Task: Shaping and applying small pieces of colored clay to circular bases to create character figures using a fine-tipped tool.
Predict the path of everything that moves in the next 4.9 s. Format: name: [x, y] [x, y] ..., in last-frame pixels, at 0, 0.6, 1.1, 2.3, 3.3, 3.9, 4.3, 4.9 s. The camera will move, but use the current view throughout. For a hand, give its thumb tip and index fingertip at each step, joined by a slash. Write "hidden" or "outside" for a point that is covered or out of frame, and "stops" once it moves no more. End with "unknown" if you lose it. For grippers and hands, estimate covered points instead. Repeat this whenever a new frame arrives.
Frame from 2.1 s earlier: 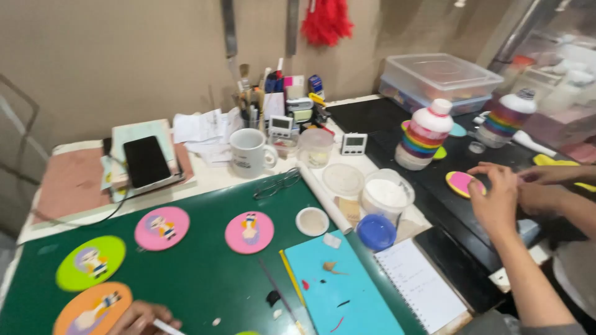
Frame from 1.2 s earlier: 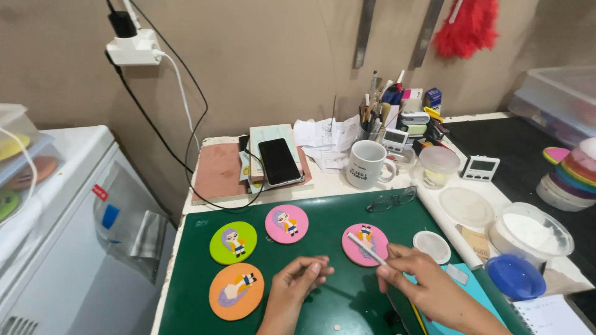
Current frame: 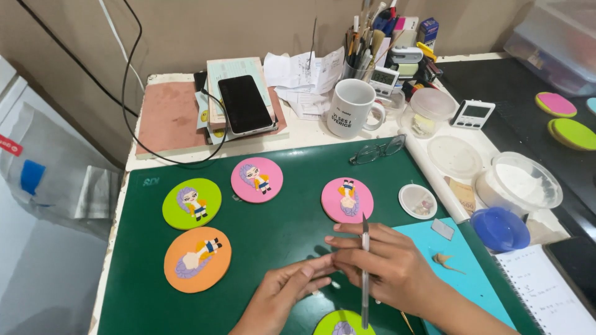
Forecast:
silver craft knife: [365, 270] [398, 241] [494, 276] [517, 299] outside [488, 314] [490, 314] outside
thin red clay strip: [450, 327] [450, 327] [450, 327] [450, 327] [450, 327] [449, 289] stops
left hand: [311, 266]/[329, 257] [346, 325]/[348, 323] [346, 311]/[357, 308] [308, 297]/[338, 289] [316, 305]/[344, 291] [315, 304]/[343, 293] [316, 306]/[343, 292] [320, 306]/[344, 293]
right hand: [339, 262]/[336, 259] [376, 233]/[373, 230] [466, 276]/[461, 264] [500, 262]/[476, 275] [495, 326]/outside [463, 297]/[486, 313] [483, 285]/[488, 314] [495, 334]/outside

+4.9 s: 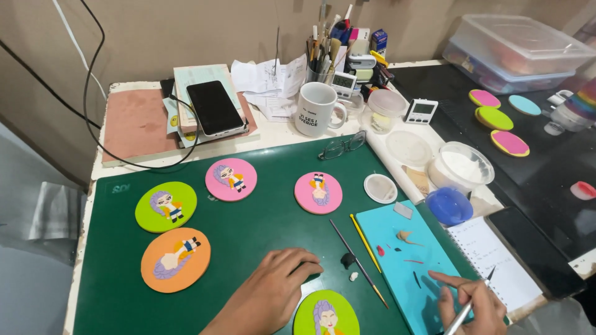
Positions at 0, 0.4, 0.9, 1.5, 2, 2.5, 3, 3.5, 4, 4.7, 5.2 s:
silver craft knife: [467, 309] [441, 306] [438, 306] [437, 312] [435, 310] [430, 306] [447, 304] [445, 301] [447, 308] [444, 307] [436, 307]
thin black clay strip: [416, 279] [410, 283] hidden hidden hidden hidden [403, 290] [405, 293] [406, 284] [408, 289] [410, 299]
right hand: [449, 293]/[460, 307] [415, 288]/[434, 304] [403, 316]/[416, 309] [407, 316]/[406, 296] [407, 313]/[418, 322] [402, 316]/[419, 321] [429, 297]/[429, 307] [418, 301]/[421, 298] [420, 315]/[429, 313] [405, 329]/[428, 321] [402, 326]/[412, 304]

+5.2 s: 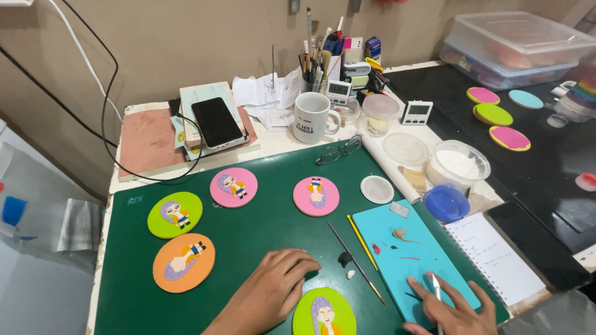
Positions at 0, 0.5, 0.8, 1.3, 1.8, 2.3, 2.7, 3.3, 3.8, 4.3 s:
silver craft knife: [438, 302] [443, 295] [439, 286] [438, 299] [427, 288] [435, 294] [437, 291] [430, 284] [439, 296] [451, 291]
thin black clay strip: [413, 296] [411, 288] [410, 287] [408, 280] [405, 274] [402, 268] [403, 270] [404, 274] [405, 278] [413, 274]
left hand: [302, 283]/[318, 271] [301, 280]/[316, 266] [308, 276]/[307, 228] [283, 246]/[253, 210] [300, 263]/[280, 222] [301, 264]/[283, 225] stops
right hand: [404, 322]/[414, 300] [408, 311]/[424, 306] [412, 306]/[412, 284] [411, 322]/[407, 291] [401, 307]/[400, 280] [405, 298]/[403, 281] [414, 294]/[406, 270] [408, 302]/[393, 279] [407, 297]/[420, 307] [433, 281]/[440, 291]

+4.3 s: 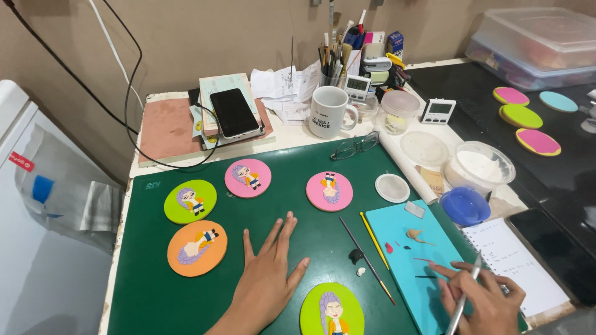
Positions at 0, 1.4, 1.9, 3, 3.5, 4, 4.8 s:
silver craft knife: [465, 296] [441, 287] [437, 288] [447, 294] [440, 298] [443, 293] [441, 293]
thin black clay strip: [425, 276] [410, 278] hidden [408, 277] [416, 282] [425, 287] [422, 280]
right hand: [446, 285]/[453, 296] [418, 308]/[422, 306] [418, 305]/[410, 292] [429, 283]/[445, 301] [423, 295]/[423, 307] [420, 310]/[415, 294] [426, 310]/[425, 311]

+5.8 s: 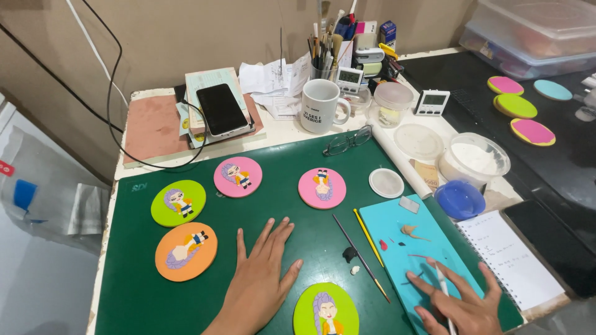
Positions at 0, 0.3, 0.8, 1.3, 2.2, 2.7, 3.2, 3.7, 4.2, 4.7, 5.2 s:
silver craft knife: [444, 293] [443, 297] [451, 300] [442, 298] [468, 302] [463, 305] [458, 309] [449, 314] [442, 319] [464, 307] [465, 297]
thin black clay strip: [412, 280] [412, 279] [419, 282] [421, 276] [414, 281] [416, 279] [416, 280] [417, 280] [420, 281] [421, 280] [421, 269]
right hand: [421, 304]/[411, 287] [419, 307]/[429, 313] [429, 306]/[421, 298] [425, 307]/[428, 314] [441, 291]/[458, 317] [456, 285]/[434, 277] [440, 293]/[434, 288] [434, 300]/[433, 298] [433, 309]/[435, 313] [432, 295]/[436, 290] [435, 285]/[448, 301]

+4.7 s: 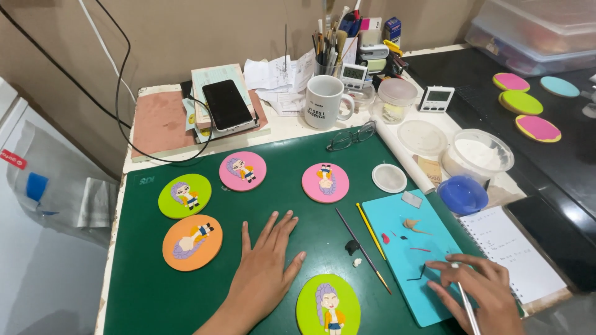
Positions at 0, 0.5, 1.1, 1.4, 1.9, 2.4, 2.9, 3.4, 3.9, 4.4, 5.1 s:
silver craft knife: [465, 300] [465, 289] [439, 294] [443, 296] [443, 299] [442, 298] [435, 299] [434, 296] [445, 289] [442, 294] [445, 299]
left hand: [305, 254]/[298, 221] [304, 254]/[298, 222] [305, 253]/[298, 221] [306, 253]/[299, 222] [306, 253]/[299, 222] [306, 254]/[298, 222] [306, 254]/[299, 221] [307, 255]/[300, 222] [307, 256]/[302, 222] [307, 255]/[299, 214] [263, 245]/[266, 301]
right hand: [433, 288]/[437, 283] [436, 277]/[448, 293] [424, 302]/[435, 313] [427, 303]/[435, 312] [431, 300]/[424, 306] [423, 296]/[433, 311] [422, 300]/[422, 309] [424, 294]/[418, 314] [430, 293]/[421, 296] [422, 289]/[421, 305] [421, 289]/[420, 305]

